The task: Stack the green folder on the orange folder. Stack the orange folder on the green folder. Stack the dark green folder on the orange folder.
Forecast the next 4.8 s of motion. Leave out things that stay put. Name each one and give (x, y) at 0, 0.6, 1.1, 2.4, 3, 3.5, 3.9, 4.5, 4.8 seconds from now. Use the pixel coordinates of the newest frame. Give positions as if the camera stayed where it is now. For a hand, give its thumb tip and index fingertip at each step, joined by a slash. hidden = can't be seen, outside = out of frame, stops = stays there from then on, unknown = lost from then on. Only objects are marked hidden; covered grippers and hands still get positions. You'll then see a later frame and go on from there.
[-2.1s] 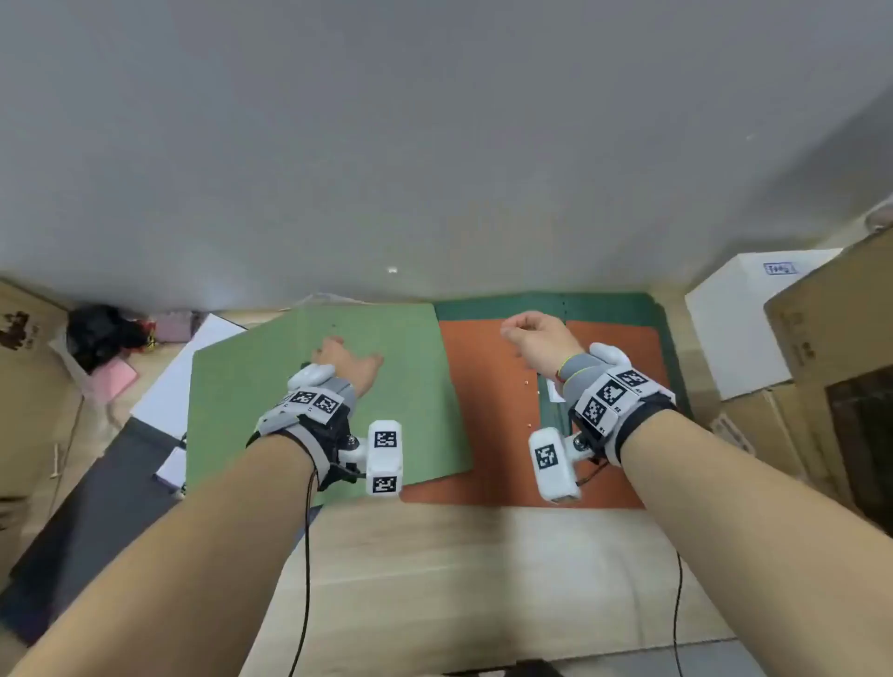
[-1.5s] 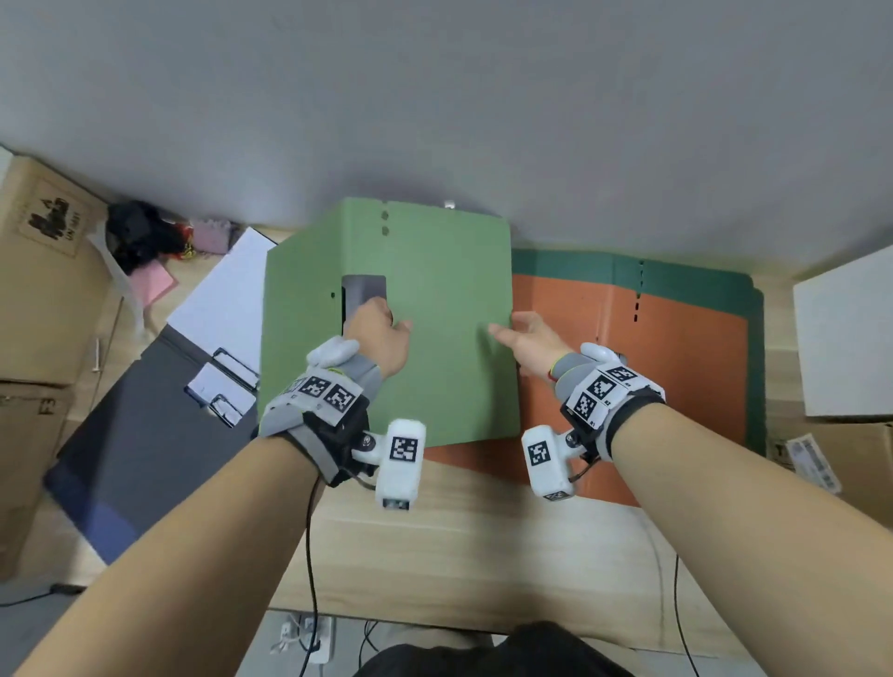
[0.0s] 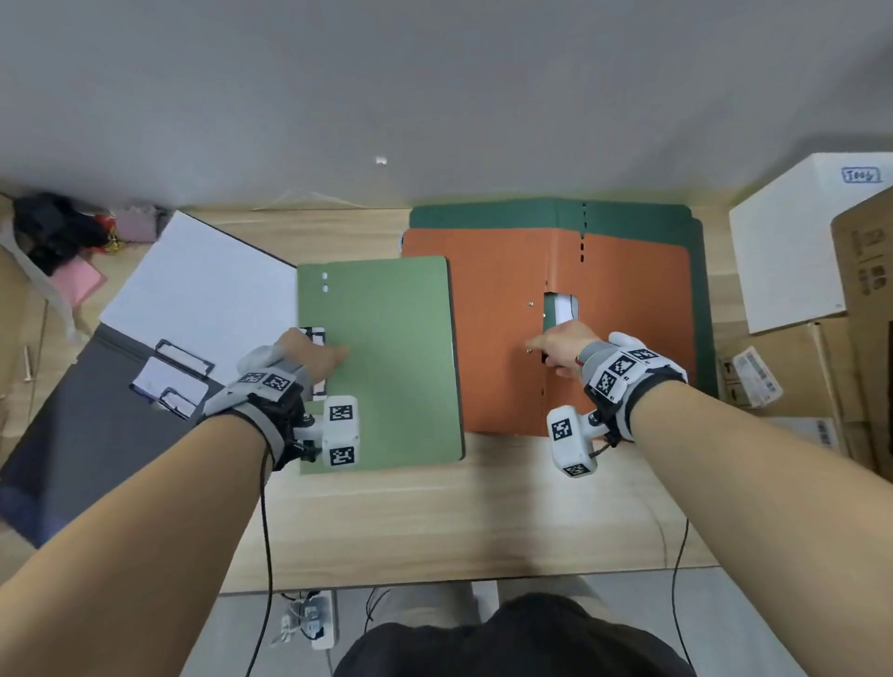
light green folder: (380, 362) (381, 334) (381, 334) (381, 334) hidden hidden hidden hidden hidden
orange folder: (551, 331) (550, 331) (562, 315) (399, 364) (367, 382) (386, 471) stops
dark green folder: (565, 216) (565, 216) (565, 216) (565, 216) (565, 216) (554, 300) (551, 283) (506, 271) (441, 319)
left hand: (355, 346)/(316, 362) (488, 372)/(475, 339) (526, 335)/(485, 289) (340, 329)/(342, 323) (355, 365)/(311, 358) (463, 338)/(456, 311) (494, 319)/(471, 303) (464, 251)/(454, 246) (385, 293)/(369, 302)
right hand: (523, 344)/(535, 351) (569, 327)/(600, 313) (561, 348)/(627, 324) (475, 311)/(469, 310) (420, 355)/(451, 344) (542, 330)/(565, 317) (540, 304)/(554, 318) (472, 294)/(491, 280) (494, 294)/(533, 277)

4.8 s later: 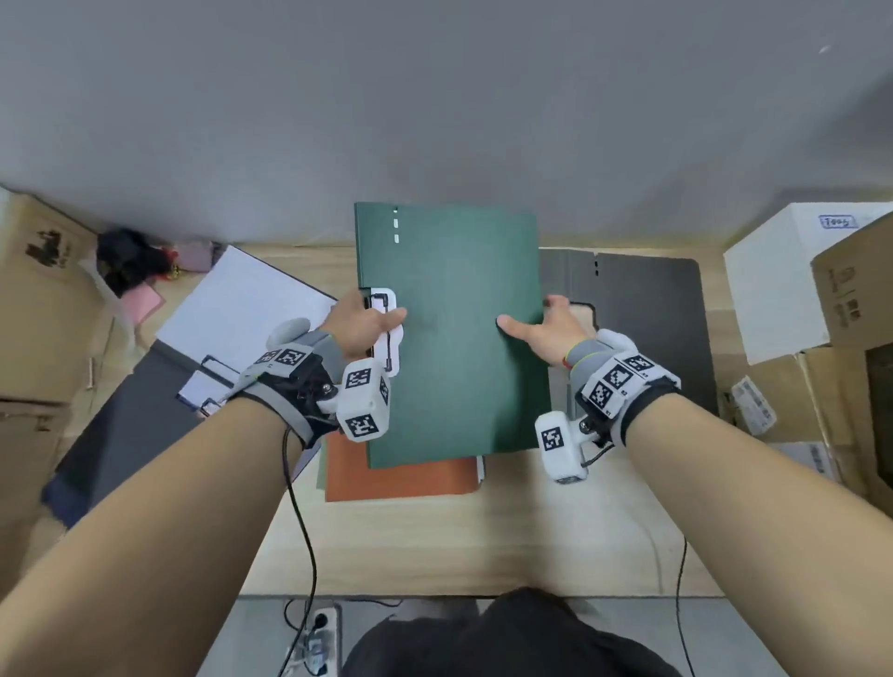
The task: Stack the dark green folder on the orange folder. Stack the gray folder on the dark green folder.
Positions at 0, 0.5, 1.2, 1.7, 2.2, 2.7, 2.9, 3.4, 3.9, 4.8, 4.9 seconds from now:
orange folder: (402, 477) (402, 477) (402, 477) (402, 477) (402, 477) hidden hidden hidden (498, 241) hidden hidden
dark green folder: (452, 335) (389, 388) (402, 381) (402, 381) (402, 381) (402, 381) (402, 381) (407, 288) (505, 251) hidden hidden
gray folder: (628, 321) (628, 321) (551, 320) (594, 280) (474, 315) (366, 397) (370, 397) (401, 389) (499, 320) (526, 355) (528, 359)
left hand: (405, 316)/(391, 322) (368, 380)/(331, 387) (468, 384)/(455, 356) (517, 311)/(487, 311) (424, 289)/(412, 295) (364, 375)/(317, 379) (373, 385)/(319, 379) (398, 376)/(375, 369) (449, 322)/(424, 287) (507, 339)/(462, 354) (509, 350)/(465, 356)
right hand: (500, 319)/(535, 306) (458, 385)/(467, 373) (537, 357)/(556, 358) (549, 316)/(570, 320) (466, 315)/(483, 301) (426, 387)/(449, 380) (423, 391)/(470, 371) (449, 360)/(472, 354) (554, 318)/(559, 294) (556, 330)/(570, 328) (557, 337)/(574, 334)

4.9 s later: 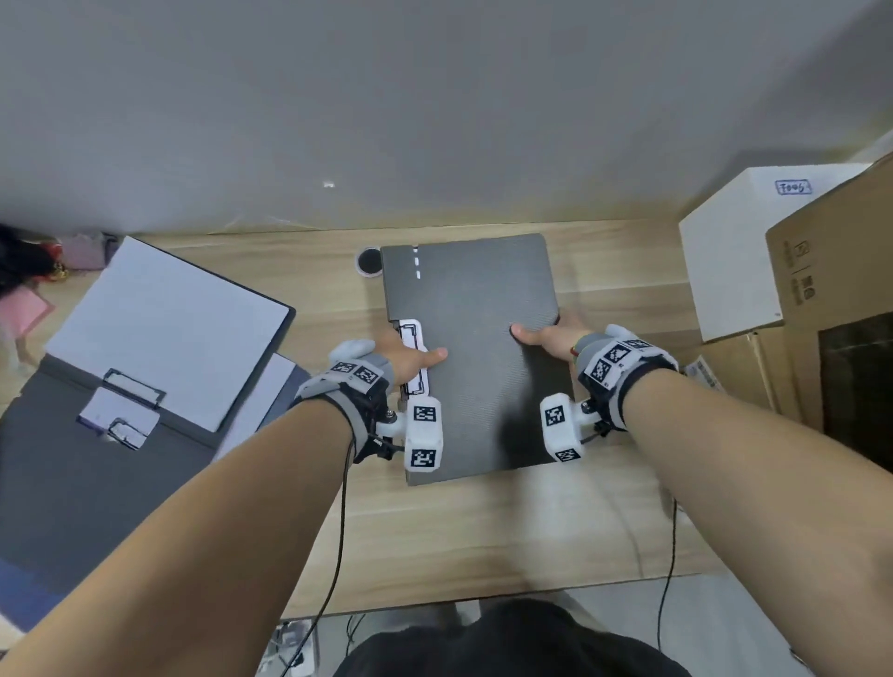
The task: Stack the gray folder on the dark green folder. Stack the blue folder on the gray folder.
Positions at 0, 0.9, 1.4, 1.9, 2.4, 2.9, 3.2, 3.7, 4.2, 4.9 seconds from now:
blue folder with black lining: (126, 402) (126, 402) (122, 409) (116, 412) (249, 393) (231, 434) (228, 422) (306, 336) (469, 374) (486, 359)
left hand: (456, 346)/(412, 351) (328, 335)/(296, 334) (179, 484)/(129, 458) (148, 465)/(111, 463) (193, 452)/(148, 496) (114, 446)/(154, 474) (143, 406)/(162, 433) (224, 281)/(218, 296) (396, 372)/(402, 361) (416, 373)/(416, 357)
right hand: (508, 328)/(527, 321) (401, 311)/(420, 289) (224, 367)/(242, 365) (209, 358)/(224, 350) (359, 355)/(363, 353) (330, 496)/(307, 411) (298, 511)/(297, 426) (363, 327)/(348, 326) (511, 370)/(520, 366) (514, 372)/(553, 359)

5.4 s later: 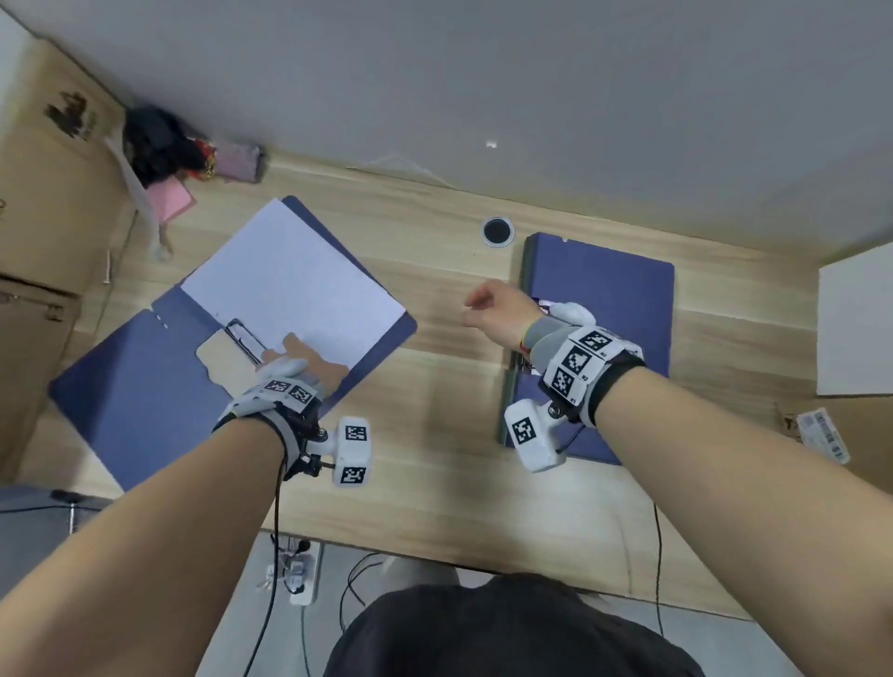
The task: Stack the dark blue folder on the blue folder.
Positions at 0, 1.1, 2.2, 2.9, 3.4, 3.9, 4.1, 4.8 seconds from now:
gray folder: (519, 342) (519, 342) (519, 342) (519, 342) (519, 342) (549, 467) (499, 228) (612, 271)
blue folder with black lining: (597, 335) (597, 335) (597, 335) (597, 335) hidden hidden hidden (597, 278)
dark blue folder: (230, 346) (330, 326) (525, 299) (557, 350) (550, 341) (542, 349) (544, 297) (557, 313)
left hand: (348, 369)/(298, 351) (341, 359)/(316, 353) (424, 271)/(413, 267) (566, 365)/(530, 364) (595, 353)/(511, 341) (557, 357)/(512, 362) (553, 315)/(509, 320) (514, 340)/(493, 272)
right hand: (464, 316)/(469, 304) (434, 322)/(437, 317) (679, 382)/(675, 366) (699, 381)/(687, 398) (649, 346)/(636, 362) (622, 372)/(623, 352) (634, 347)/(649, 313) (635, 345)/(657, 308)

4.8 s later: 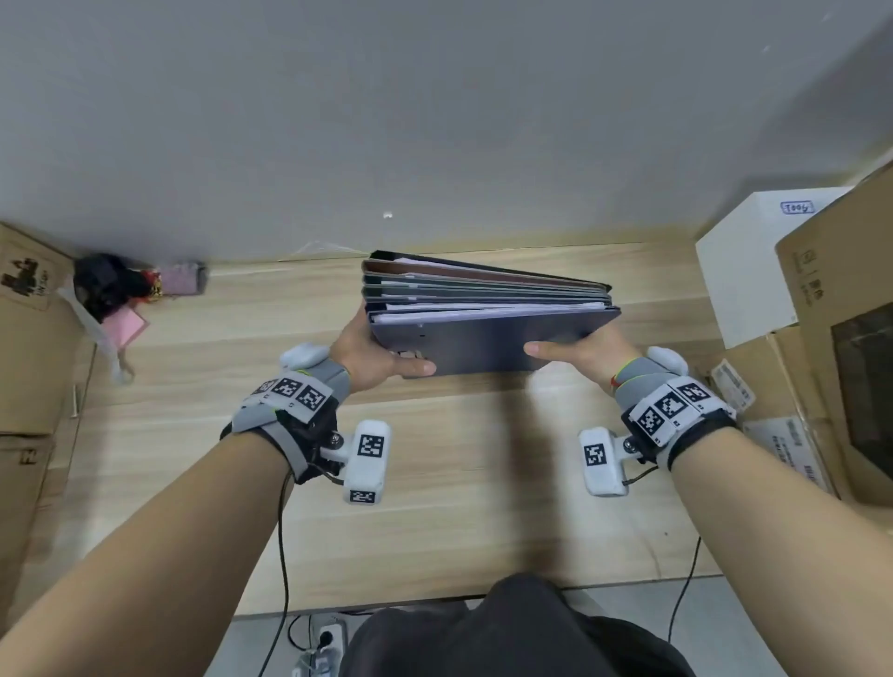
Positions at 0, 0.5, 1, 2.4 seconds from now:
dark blue folder: (488, 338) (484, 331) (488, 337) (601, 312)
left hand: (431, 370)/(405, 318) (436, 345)/(410, 303) (437, 357)/(421, 346) (573, 319)/(551, 337)
right hand: (528, 348)/(539, 313) (523, 339)/(531, 290) (520, 354)/(537, 327) (637, 318)/(667, 331)

